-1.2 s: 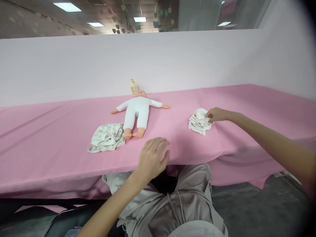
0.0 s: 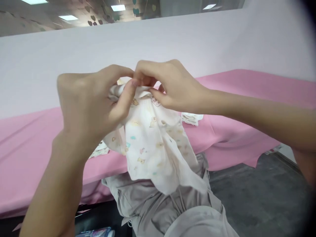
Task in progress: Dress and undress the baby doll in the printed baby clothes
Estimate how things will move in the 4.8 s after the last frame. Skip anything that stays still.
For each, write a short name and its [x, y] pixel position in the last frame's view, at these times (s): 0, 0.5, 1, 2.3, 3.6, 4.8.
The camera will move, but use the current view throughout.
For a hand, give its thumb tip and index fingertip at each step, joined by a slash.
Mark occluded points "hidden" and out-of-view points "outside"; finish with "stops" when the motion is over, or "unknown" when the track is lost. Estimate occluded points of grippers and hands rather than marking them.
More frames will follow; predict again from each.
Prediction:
white baby shirt with yellow print: [153, 142] [165, 130] [163, 133] [164, 135] [159, 113] [161, 121]
left hand: [132, 84]/[131, 78] [153, 104]/[144, 112] [153, 108]/[149, 115] [148, 115]/[144, 123] [109, 86]/[110, 92] unknown
right hand: [150, 89]/[143, 90] [156, 102]/[157, 103] [148, 100]/[149, 103] [160, 121]/[162, 121] [183, 58]/[186, 63] [159, 101]/[163, 102]

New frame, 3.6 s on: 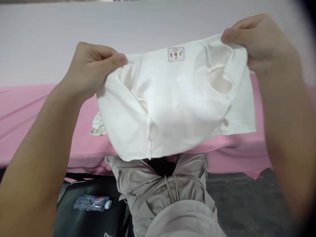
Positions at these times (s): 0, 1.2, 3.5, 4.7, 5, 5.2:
baby doll with white body: [138, 88] [138, 88] [168, 92] [164, 93] [167, 92] [168, 91]
white baby shirt with yellow print: [175, 102] [169, 114] [153, 107] [153, 107] [153, 107] [154, 112]
right hand: [214, 45]/[214, 52] [171, 93]/[174, 95] [172, 89]/[170, 92] [151, 86]/[151, 83] [151, 84]/[152, 81] [150, 83]/[152, 79]

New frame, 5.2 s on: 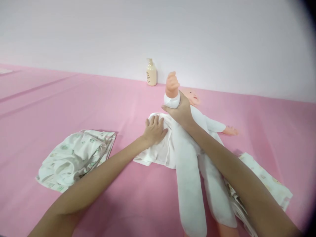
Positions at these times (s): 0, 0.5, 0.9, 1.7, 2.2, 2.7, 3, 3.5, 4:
baby doll with white body: [194, 142] [192, 141] [191, 141] [191, 138] [190, 133] [184, 135] [180, 136] [172, 138] [171, 142]
white baby shirt with yellow print: [159, 146] [156, 145] [151, 144] [153, 145] [153, 148] [154, 144] [152, 143] [150, 133] [145, 137]
right hand: [162, 105]/[168, 99] [160, 105]/[167, 99] [155, 113]/[154, 105] [159, 115]/[158, 112] [162, 127]/[155, 122] unknown

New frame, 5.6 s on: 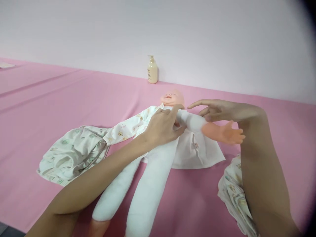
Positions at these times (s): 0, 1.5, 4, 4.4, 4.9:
baby doll with white body: [159, 150] [153, 149] [167, 141] [174, 136] [171, 138]
white baby shirt with yellow print: [193, 148] [194, 146] [204, 124] [214, 123] [210, 128]
left hand: [184, 125]/[184, 113] [175, 120]/[188, 113] [201, 114]/[196, 108] [195, 93]/[201, 102] unknown
right hand: [203, 118]/[190, 107] [203, 116]/[204, 116] [211, 99]/[203, 95] [198, 107]/[203, 104] [197, 119]/[188, 119]

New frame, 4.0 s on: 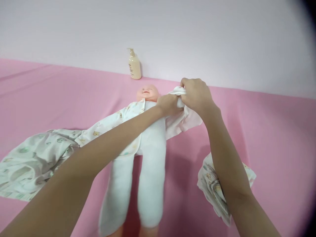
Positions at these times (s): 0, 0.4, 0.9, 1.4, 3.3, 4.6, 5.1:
baby doll with white body: [148, 138] [153, 133] [150, 135] [145, 138] stops
white baby shirt with yellow print: [180, 118] [185, 117] [180, 122] [142, 127] hidden hidden hidden
white baby pants with yellow print: [215, 184] [215, 184] [215, 184] [215, 184] [215, 184] outside hidden
left hand: [181, 109]/[177, 103] [173, 87]/[180, 97] unknown
right hand: [187, 93]/[181, 90] [174, 102]/[178, 99] [173, 114]/[164, 115] [151, 139]/[132, 133] [178, 184]/[175, 167] unknown

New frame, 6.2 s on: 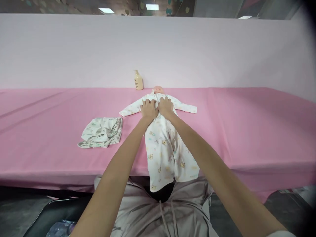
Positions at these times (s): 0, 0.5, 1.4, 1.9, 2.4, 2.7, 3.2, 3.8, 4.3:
white baby shirt with yellow print: [157, 103] [139, 104] [142, 108] stops
white baby pants with yellow print: [168, 150] [168, 150] [166, 148] [167, 148] [170, 147] [171, 150] [169, 143] stops
left hand: [158, 105]/[155, 103] [131, 98]/[127, 96] [157, 119]/[155, 117] [153, 113]/[151, 115] [164, 120]/[165, 118] [157, 111]/[161, 113] [161, 113]/[164, 116] [157, 114]/[161, 114] [158, 114]/[161, 113]
right hand: [160, 102]/[160, 101] [181, 102]/[184, 101] [159, 116]/[157, 116] [157, 120]/[161, 120] [164, 104]/[163, 108] [157, 129]/[155, 123] [163, 107]/[157, 111] [158, 119]/[157, 113] [159, 118]/[158, 112]

